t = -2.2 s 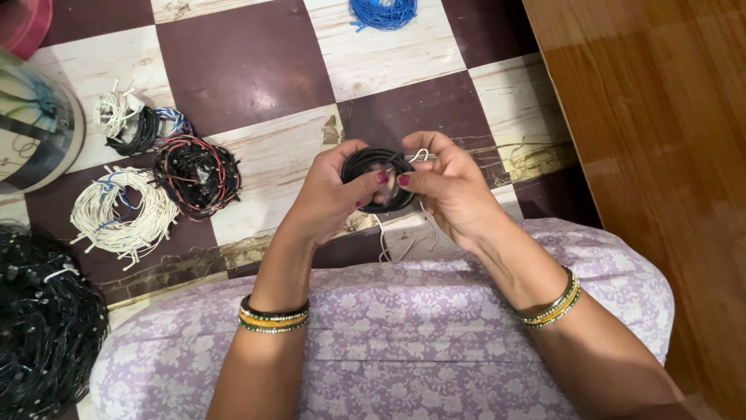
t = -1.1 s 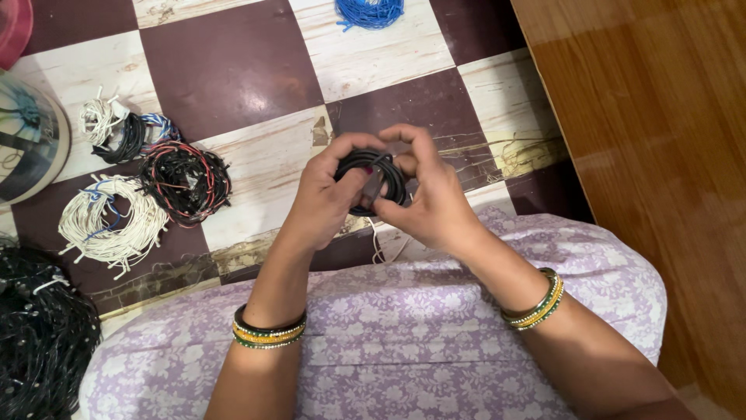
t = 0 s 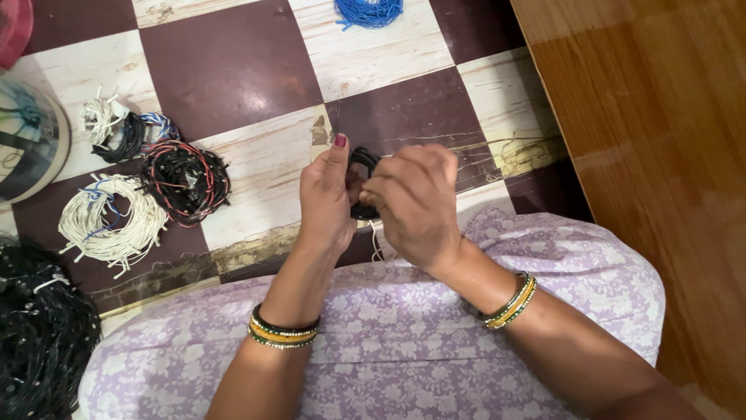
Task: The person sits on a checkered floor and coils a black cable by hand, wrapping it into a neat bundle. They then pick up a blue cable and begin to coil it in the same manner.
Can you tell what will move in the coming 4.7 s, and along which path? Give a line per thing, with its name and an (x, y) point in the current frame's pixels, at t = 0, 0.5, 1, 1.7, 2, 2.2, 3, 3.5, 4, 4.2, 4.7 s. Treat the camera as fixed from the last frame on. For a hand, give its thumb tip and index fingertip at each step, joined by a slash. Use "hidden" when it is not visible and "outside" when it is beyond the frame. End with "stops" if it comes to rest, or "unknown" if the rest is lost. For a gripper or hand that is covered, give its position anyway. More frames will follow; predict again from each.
small black cable coil: (366, 183) (366, 181) (364, 182) (357, 180) (353, 178) (355, 181) (350, 164) (377, 161) (369, 157) (364, 154) (367, 163)
left hand: (336, 139)/(351, 162) (345, 141)/(358, 168) (351, 148)/(358, 174) (353, 147)/(356, 175) (343, 147)/(350, 177) (344, 147)/(352, 177) (317, 137)/(339, 147) (358, 155)/(367, 155) (353, 155)/(358, 150) (347, 154)/(353, 148) (356, 164)/(358, 152)
right hand: (366, 189)/(370, 182) (401, 157)/(391, 155) (402, 154)/(416, 146) (390, 155)/(402, 141) (377, 167)/(383, 139) (370, 174)/(379, 146) (378, 155)/(366, 152) (390, 150)/(384, 141) (387, 148)/(379, 137) (385, 153)/(377, 150) (385, 155)/(377, 147)

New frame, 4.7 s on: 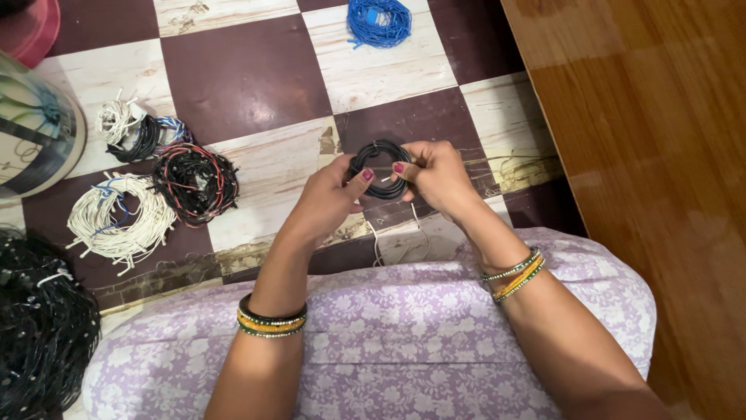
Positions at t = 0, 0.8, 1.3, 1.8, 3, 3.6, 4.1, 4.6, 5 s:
small black cable coil: (380, 169) (379, 162) (370, 142) (387, 149) (130, 202) stops
blue cable coil: (379, 21) (379, 21) (379, 21) (379, 21) (379, 21) (379, 21) (375, 15) (371, 170) (390, 212)
left hand: (367, 173)/(369, 162) (357, 161)/(367, 163) (347, 149)/(355, 148) (365, 154)/(370, 150) (184, 156)/(198, 150) (343, 144)/(344, 150) (349, 145)/(348, 145) (327, 145)/(325, 146) (342, 160)/(363, 157)
right hand: (395, 165)/(387, 158) (395, 151)/(385, 153) (408, 141)/(406, 142) (398, 145)/(393, 147) (402, 179)/(399, 183) (379, 181)/(383, 175) (368, 65)/(392, 20) (392, 172)/(391, 162) (430, 166)/(421, 165)

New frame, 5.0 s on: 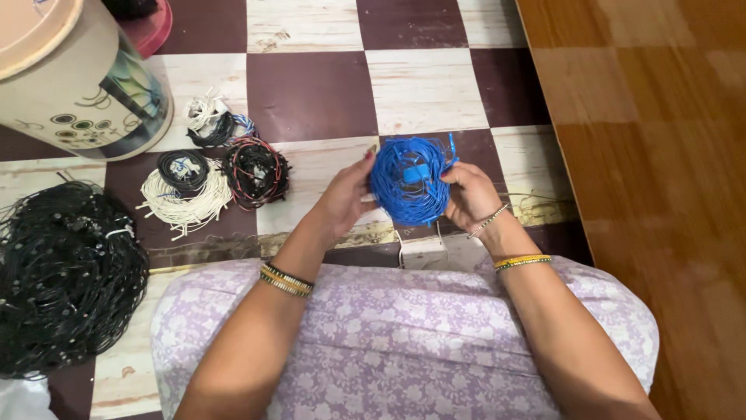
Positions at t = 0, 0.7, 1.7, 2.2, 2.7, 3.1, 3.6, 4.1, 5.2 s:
blue cable coil: (411, 180) (380, 136) (378, 146) (369, 132) (370, 144) (375, 140) (369, 150) (358, 138) (389, 119)
left hand: (368, 156)/(384, 160) (371, 148)/(377, 143) (372, 156)/(377, 158) (367, 164)/(367, 149) (364, 172)/(367, 152) (365, 172)/(368, 148) (376, 171)/(368, 166) (344, 139)/(349, 144) (402, 196)/(397, 182)
right hand: (444, 174)/(435, 172) (425, 153)/(426, 142) (456, 133)/(459, 123) (459, 171)/(446, 164) (464, 141)/(452, 141) (427, 166)/(425, 157) (457, 140)/(444, 145) (456, 146)/(465, 173) (420, 174)/(413, 160)

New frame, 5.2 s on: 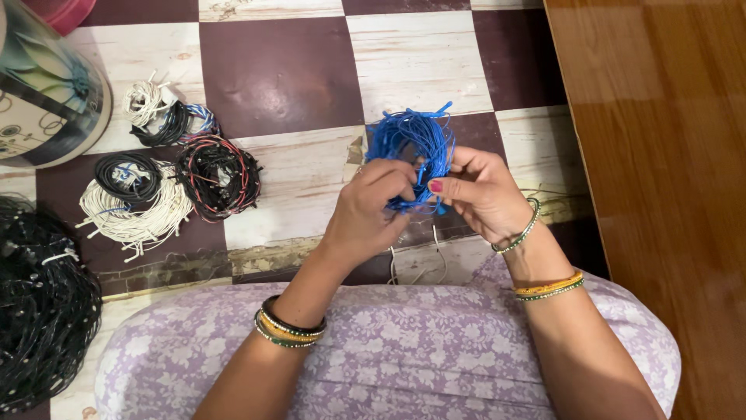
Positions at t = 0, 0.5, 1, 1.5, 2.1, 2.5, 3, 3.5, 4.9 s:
blue cable coil: (409, 160) (406, 197) (405, 188) (409, 184) (410, 176) (407, 184) (417, 204) (410, 206) (404, 174)
left hand: (410, 211)/(405, 197) (406, 208)/(411, 173) (403, 202)/(388, 178) (400, 192)/(399, 179) (397, 189)/(389, 179) (380, 177)/(381, 186) (394, 190)/(397, 177) (395, 185)/(390, 173) (392, 200)/(399, 192)
right hand: (433, 184)/(423, 164) (420, 206)/(413, 183) (415, 197)/(422, 180) (415, 192)/(421, 182) (414, 190)/(417, 184) (406, 178)/(406, 164) (420, 188)/(417, 169) (415, 199)/(416, 183) (414, 222)/(417, 188)

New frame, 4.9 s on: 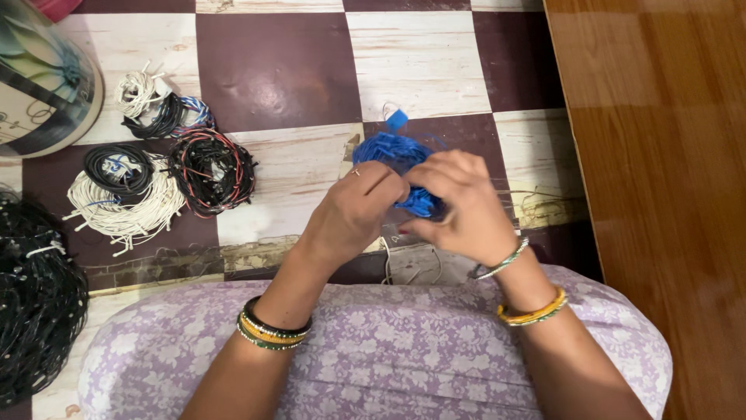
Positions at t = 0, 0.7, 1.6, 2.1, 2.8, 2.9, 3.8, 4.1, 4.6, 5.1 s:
blue cable coil: (401, 173) (406, 197) (403, 188) (399, 189) (406, 194) (406, 196) (398, 190) (400, 193) (397, 203) (394, 176)
left hand: (389, 199)/(397, 191) (399, 200)/(394, 172) (394, 198)/(395, 175) (394, 192)/(390, 175) (401, 185)/(400, 175) (401, 185)/(400, 177) (387, 183)/(390, 187) (393, 188)/(396, 192) (391, 189)/(391, 189) (389, 185)/(390, 189)
right hand: (411, 221)/(415, 188) (422, 185)/(428, 159) (436, 171)/(437, 163) (425, 181)/(430, 174) (418, 184)/(424, 181) (415, 186)/(422, 182) (406, 191)/(408, 179) (405, 193)/(408, 183) (406, 192)/(412, 185) (408, 191)/(408, 174)

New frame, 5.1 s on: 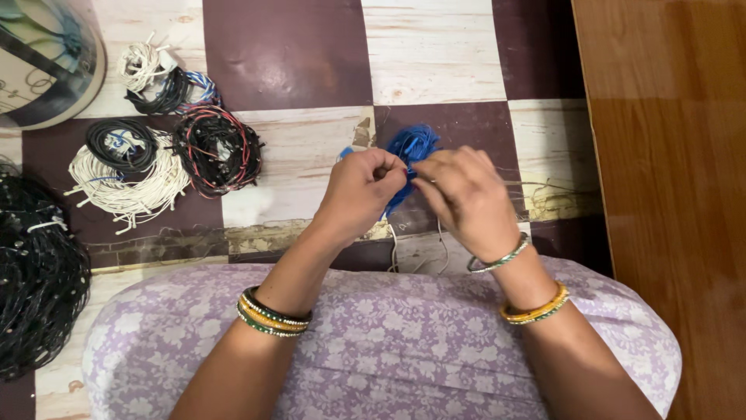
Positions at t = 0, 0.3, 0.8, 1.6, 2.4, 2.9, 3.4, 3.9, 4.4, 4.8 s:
blue cable coil: (407, 166) (403, 197) (404, 197) (405, 194) (413, 175) (404, 164) (398, 162) (400, 177) (403, 183) (420, 177)
left hand: (401, 175)/(402, 179) (402, 178)/(402, 178) (402, 177)/(404, 177) (405, 176)/(403, 176) (407, 185)/(396, 155) (396, 173)/(382, 173) (395, 172)/(377, 177) (389, 161)/(373, 174) (409, 159)/(372, 171) (403, 194)/(398, 168)
right hand: (421, 182)/(423, 164) (419, 182)/(419, 170) (425, 177)/(427, 167) (419, 180)/(424, 172) (416, 189)/(427, 169) (453, 185)/(454, 181) (421, 189)/(428, 181) (412, 201)/(417, 197) (423, 219)/(436, 182) (443, 193)/(452, 180)

